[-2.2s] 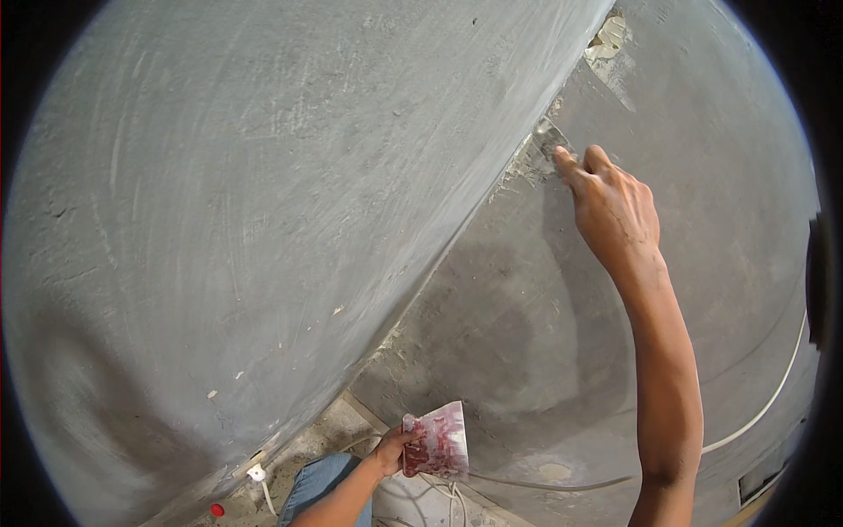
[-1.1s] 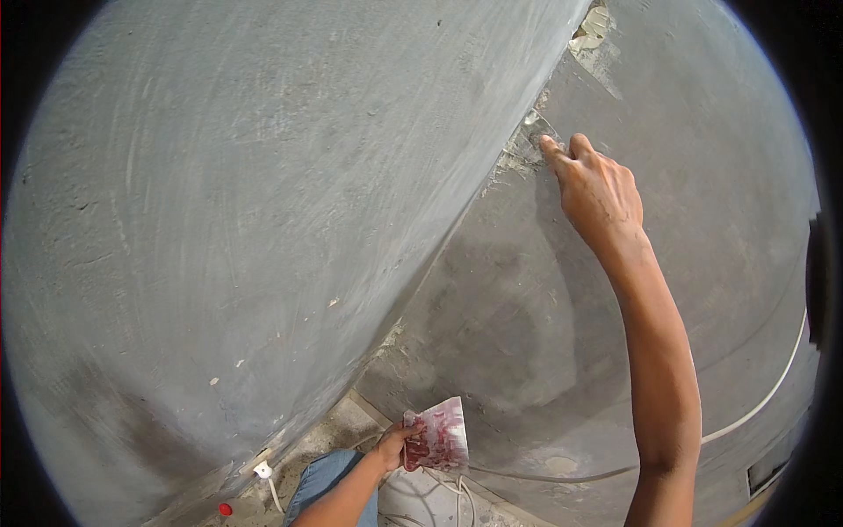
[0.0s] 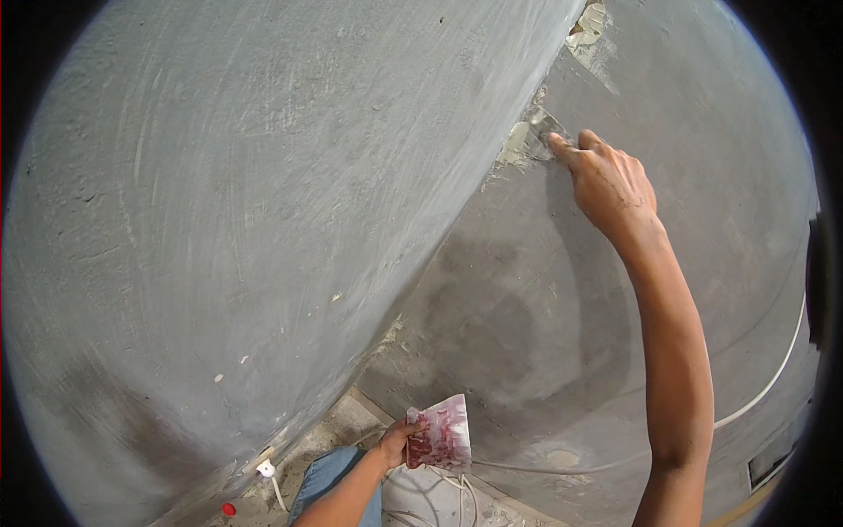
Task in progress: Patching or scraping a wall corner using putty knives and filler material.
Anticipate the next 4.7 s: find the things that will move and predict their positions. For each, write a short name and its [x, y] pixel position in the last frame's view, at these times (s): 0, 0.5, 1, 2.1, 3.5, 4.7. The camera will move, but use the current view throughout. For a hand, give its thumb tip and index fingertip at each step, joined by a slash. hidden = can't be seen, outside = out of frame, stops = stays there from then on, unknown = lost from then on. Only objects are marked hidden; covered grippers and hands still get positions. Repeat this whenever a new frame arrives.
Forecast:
small metal putty knife: [551, 133] [551, 135] [573, 343] [519, 447] [547, 169] [564, 131]
wide red plastic scraper: [439, 435] [439, 437] [449, 401] [432, 389] [420, 436] [416, 433]
left hand: [423, 424]/[429, 422] [424, 424]/[429, 423] [415, 388]/[421, 383] [408, 377]/[413, 368] [405, 431]/[408, 432] [399, 427]/[404, 422]
right hand: [586, 158]/[559, 140] [587, 170]/[563, 148] [592, 361]/[562, 355] [538, 461]/[513, 451] [570, 211]/[562, 176] [604, 165]/[575, 139]

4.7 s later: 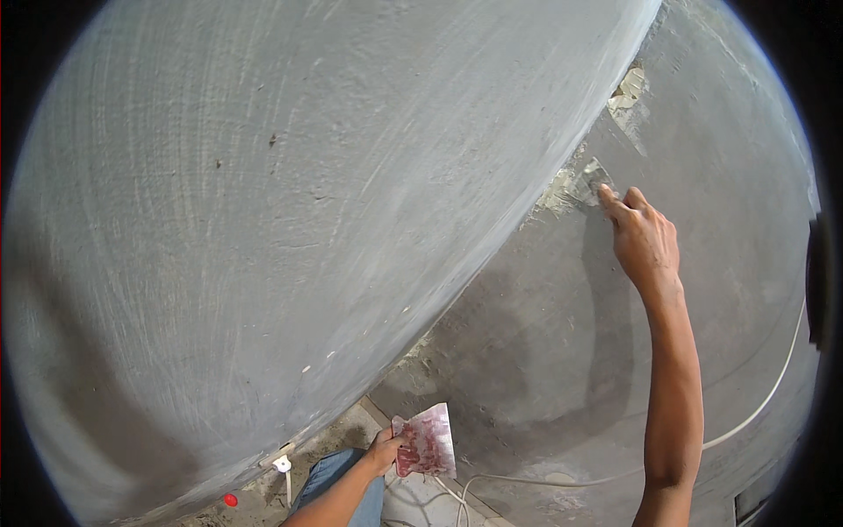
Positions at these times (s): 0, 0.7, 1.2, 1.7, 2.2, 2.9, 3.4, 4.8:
small metal putty knife: [597, 182] [572, 181] [569, 184] [569, 197] [584, 201] [563, 203] [558, 201] [579, 221]
right hand: [627, 215]/[605, 190] [605, 214]/[581, 190] [599, 216]/[577, 191] [601, 228]/[580, 200] [613, 237]/[592, 209] [590, 238]/[569, 210] [588, 231]/[563, 205] [600, 250]/[586, 221]

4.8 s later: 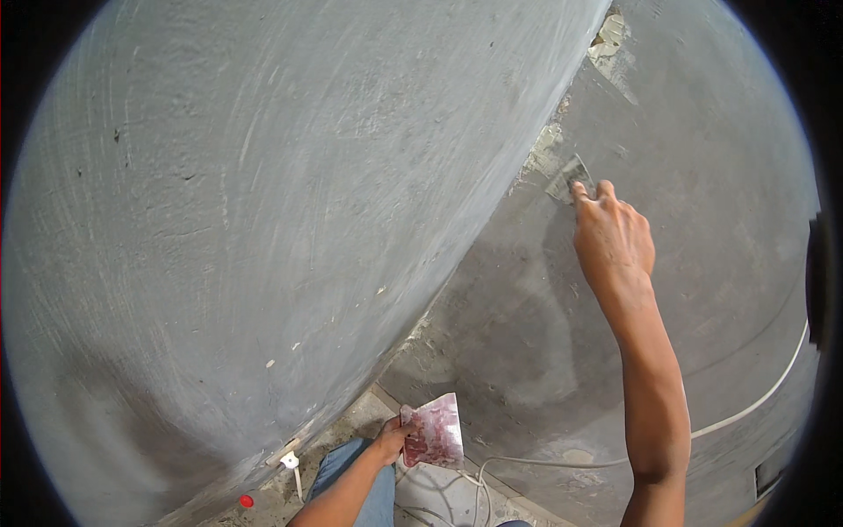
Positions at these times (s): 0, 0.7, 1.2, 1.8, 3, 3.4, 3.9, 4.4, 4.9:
small metal putty knife: [573, 183] [570, 144] [571, 141] [566, 137] [568, 161] [575, 179] [546, 169] [551, 182] [582, 198]
right hand: [599, 213]/[581, 183] [600, 178]/[575, 150] [605, 168]/[577, 150] [598, 162]/[570, 146] [608, 194]/[576, 168] [603, 214]/[576, 182] [582, 201]/[551, 176] [585, 209]/[554, 185] [613, 225]/[586, 201]

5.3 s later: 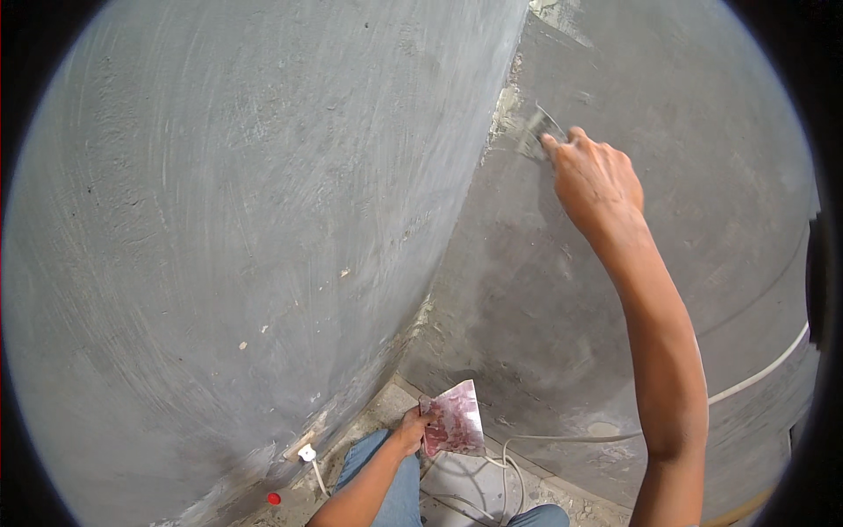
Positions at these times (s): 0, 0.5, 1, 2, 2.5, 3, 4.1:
small metal putty knife: [543, 136] [544, 130] [533, 108] [548, 104] [535, 112] [531, 119] [517, 170]
right hand: [580, 158]/[549, 139] [575, 154]/[547, 135] [573, 126]/[539, 113] [581, 126]/[552, 112] [573, 150]/[544, 125] [550, 151]/[544, 127] [513, 203]/[520, 171]

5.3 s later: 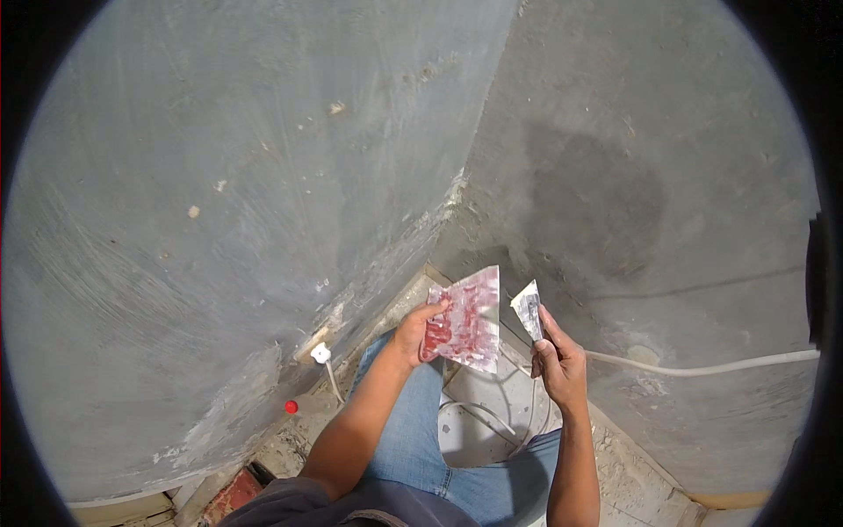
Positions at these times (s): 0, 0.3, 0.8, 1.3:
small metal putty knife: [529, 314] [518, 320] [521, 381] [551, 450]
wide red plastic scraper: [464, 320] [473, 322] [460, 350] [464, 400]
left hand: [445, 302]/[459, 302] [458, 298]/[472, 294] [456, 326]/[465, 319] [461, 382]/[466, 379]
right hand: [539, 341]/[541, 309] [536, 340]/[532, 308] [535, 399]/[533, 374] [554, 462]/[544, 471]

